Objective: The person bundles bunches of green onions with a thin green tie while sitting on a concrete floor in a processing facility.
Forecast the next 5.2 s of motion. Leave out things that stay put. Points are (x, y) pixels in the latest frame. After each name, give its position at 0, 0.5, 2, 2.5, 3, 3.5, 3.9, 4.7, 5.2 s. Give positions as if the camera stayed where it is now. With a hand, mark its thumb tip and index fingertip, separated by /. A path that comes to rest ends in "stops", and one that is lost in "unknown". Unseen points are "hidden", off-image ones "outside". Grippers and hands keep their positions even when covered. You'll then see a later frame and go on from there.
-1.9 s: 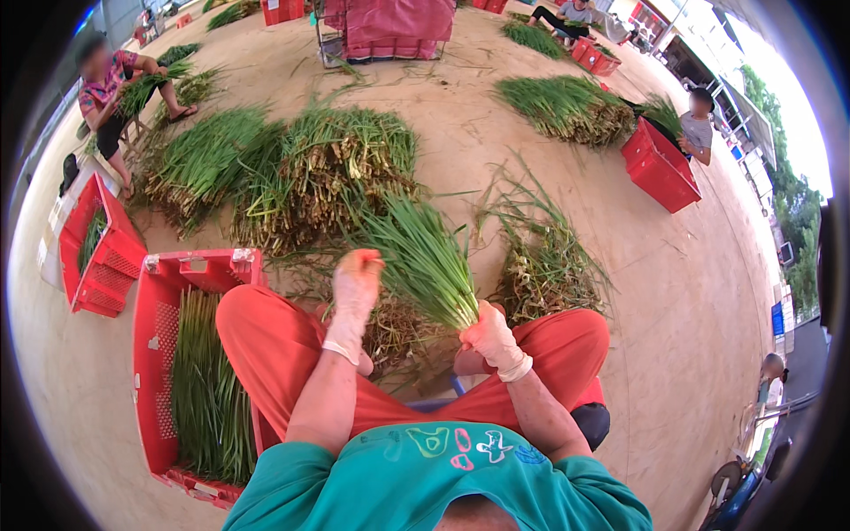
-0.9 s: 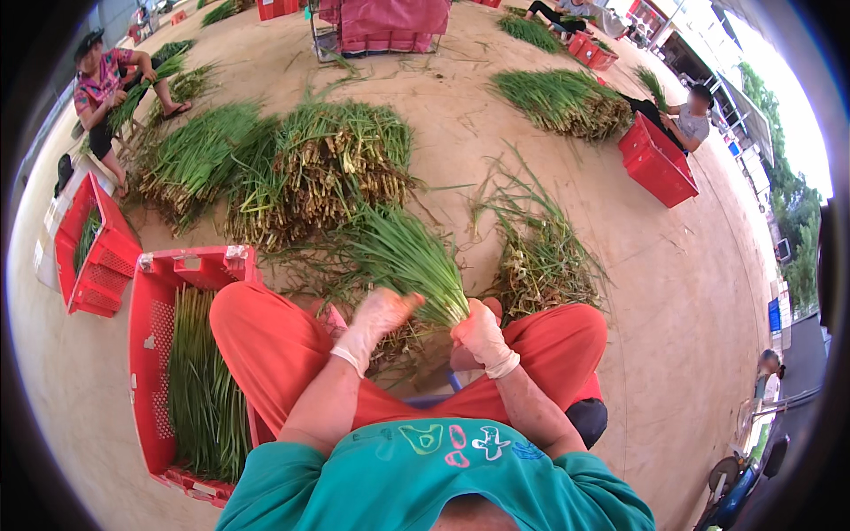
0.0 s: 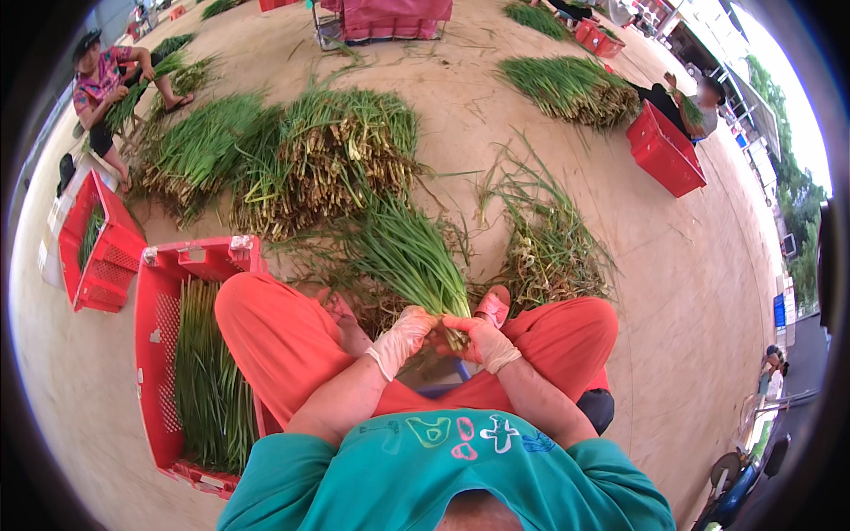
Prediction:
left hand: (445, 313)/(445, 322) (423, 300)/(408, 307) (435, 306)/(427, 307) (361, 233)/(364, 234) (374, 239)/(380, 243) (420, 293)/(413, 303) (425, 318)/(424, 326) (390, 274)/(390, 279) (428, 315)/(425, 318)
right hand: (447, 321)/(436, 320) (433, 327)/(432, 315) (428, 330)/(423, 317) (437, 327)/(428, 308) (440, 330)/(431, 317) (428, 330)/(426, 310) (431, 327)/(422, 309) (439, 336)/(429, 317) (437, 331)/(428, 314)

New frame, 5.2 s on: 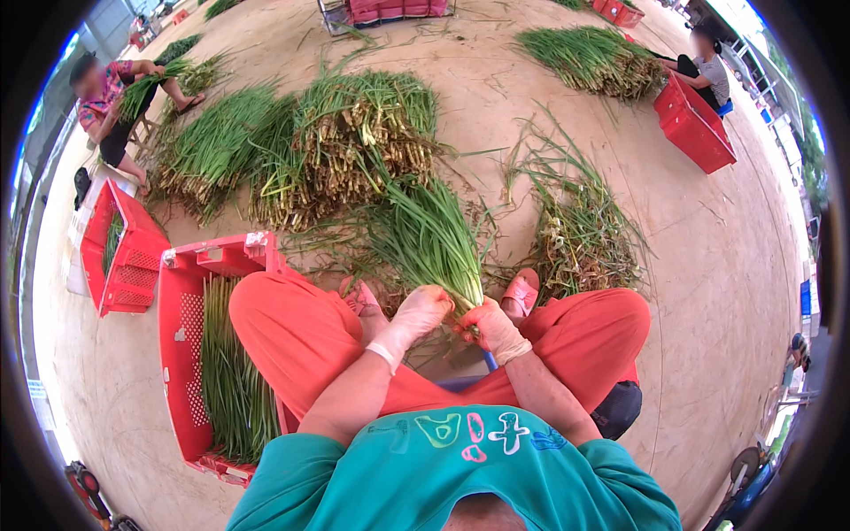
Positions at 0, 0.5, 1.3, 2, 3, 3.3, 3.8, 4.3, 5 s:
bunch of green onions: (441, 250) (433, 247) (432, 251) (430, 248) (440, 251) (434, 231) (428, 219) (423, 227) (424, 228)
left hand: (452, 303)/(449, 306) (451, 285)/(449, 304) (449, 300)/(453, 304) (460, 289)/(465, 301) (424, 282)/(408, 282) (433, 270)/(426, 264) (446, 289)/(440, 280) (436, 276)/(427, 278) (379, 229)/(373, 233)
right hand: (461, 320)/(452, 302) (456, 327)/(449, 305) (446, 328)/(442, 311) (438, 334)/(437, 314) (448, 319)/(437, 311) (444, 326)/(439, 313) (461, 306)/(467, 294) (461, 306)/(466, 294) (471, 308)/(474, 292)

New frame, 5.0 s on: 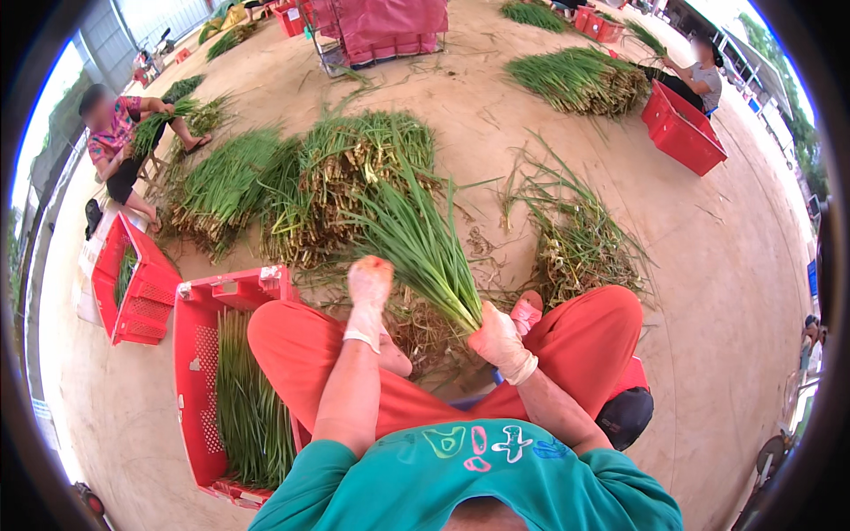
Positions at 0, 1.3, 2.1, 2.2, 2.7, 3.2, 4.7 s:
bunch of green onions: (428, 258) (439, 253) (431, 265) (426, 264) (434, 267) (434, 268) (509, 269)
left hand: (386, 261)/(380, 266) (464, 311)/(452, 327) (450, 310)/(458, 310) (445, 308)/(457, 310) (454, 311)/(456, 317) (456, 313)/(463, 316) (454, 235)/(452, 231)
right hand: (477, 330)/(478, 315) (473, 324)/(480, 304) (450, 338)/(466, 318) (449, 338)/(469, 320) (461, 331)/(458, 315) (459, 344)/(455, 323) (597, 318)/(580, 290)

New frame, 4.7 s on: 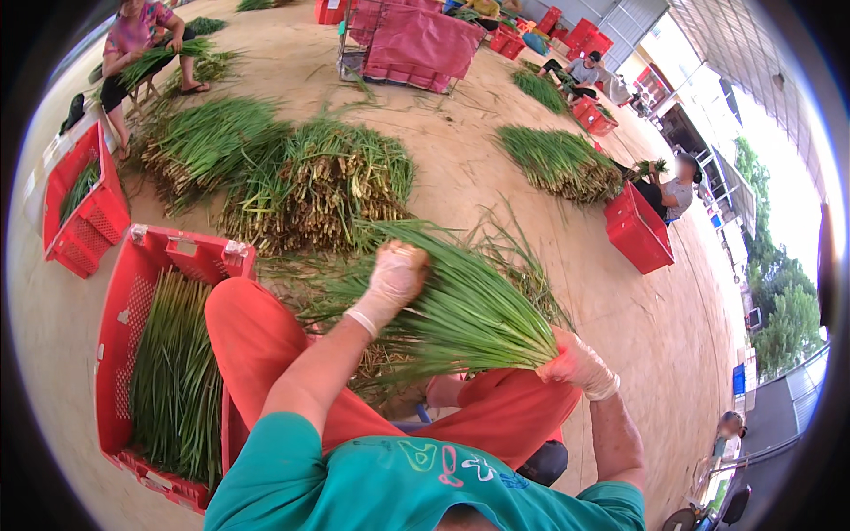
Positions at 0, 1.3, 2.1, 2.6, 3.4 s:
bunch of green onions: (471, 312) (473, 289) (470, 290) (470, 295) (467, 299)
left hand: (422, 268)/(421, 265) (396, 309)/(392, 302) (338, 243)/(344, 242) (395, 241)/(398, 241) (375, 220)/(376, 226)
right hand: (541, 369)/(530, 343) (513, 357)/(506, 333) (511, 359)/(506, 340) (508, 366)/(502, 345) (518, 372)/(512, 346)

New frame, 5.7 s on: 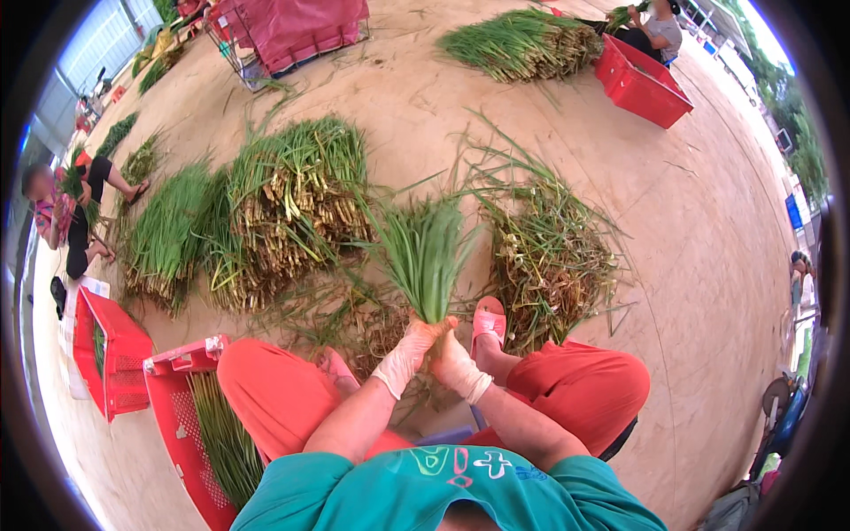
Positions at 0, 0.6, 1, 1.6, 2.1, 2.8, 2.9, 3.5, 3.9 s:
bunch of green onions: (426, 265) (404, 291) (442, 281) (469, 161) (456, 191) (416, 159) (407, 160) (362, 217) (321, 256)
left hand: (453, 318)/(436, 303) (400, 334)/(415, 331) (428, 356)/(429, 331) (460, 247)/(455, 217) (471, 249)/(471, 223) (443, 192)/(435, 181) (430, 186)/(422, 175) (346, 200)/(346, 167) (307, 245)/(296, 191)
right hand: (434, 326)/(423, 321) (442, 319)/(430, 329) (438, 302)/(426, 285) (455, 248)/(456, 223) (460, 250)/(462, 216) (457, 241)/(451, 214) (458, 238)/(448, 213) (473, 240)/(462, 219) (486, 297)/(483, 298)

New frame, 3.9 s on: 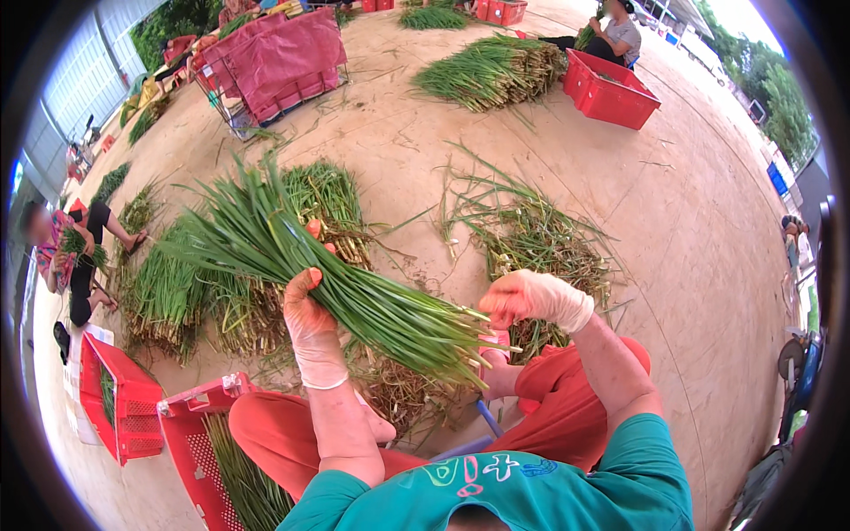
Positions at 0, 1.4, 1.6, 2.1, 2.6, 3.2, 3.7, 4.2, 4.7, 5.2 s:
bunch of green onions: (332, 285) (344, 248) (401, 279) (412, 258) (486, 280) (552, 258) (571, 253) stops
left hand: (320, 275)/(303, 229) (398, 294)/(383, 262) (428, 321)/(416, 299) (436, 309)/(414, 277) (349, 291)/(342, 259) (422, 342)/(417, 330) (402, 339)/(408, 338) (437, 349)/(433, 348) (452, 335)/(445, 315) (393, 337)/(398, 336)
right hand: (485, 307)/(483, 310) (388, 343)/(392, 264) (415, 300)/(397, 295) (400, 332)/(391, 304) (502, 275)/(470, 211) (588, 242)/(563, 174) (589, 246)/(575, 186) (601, 235)/(589, 191) (614, 247)/(598, 195) (620, 231)/(607, 197)

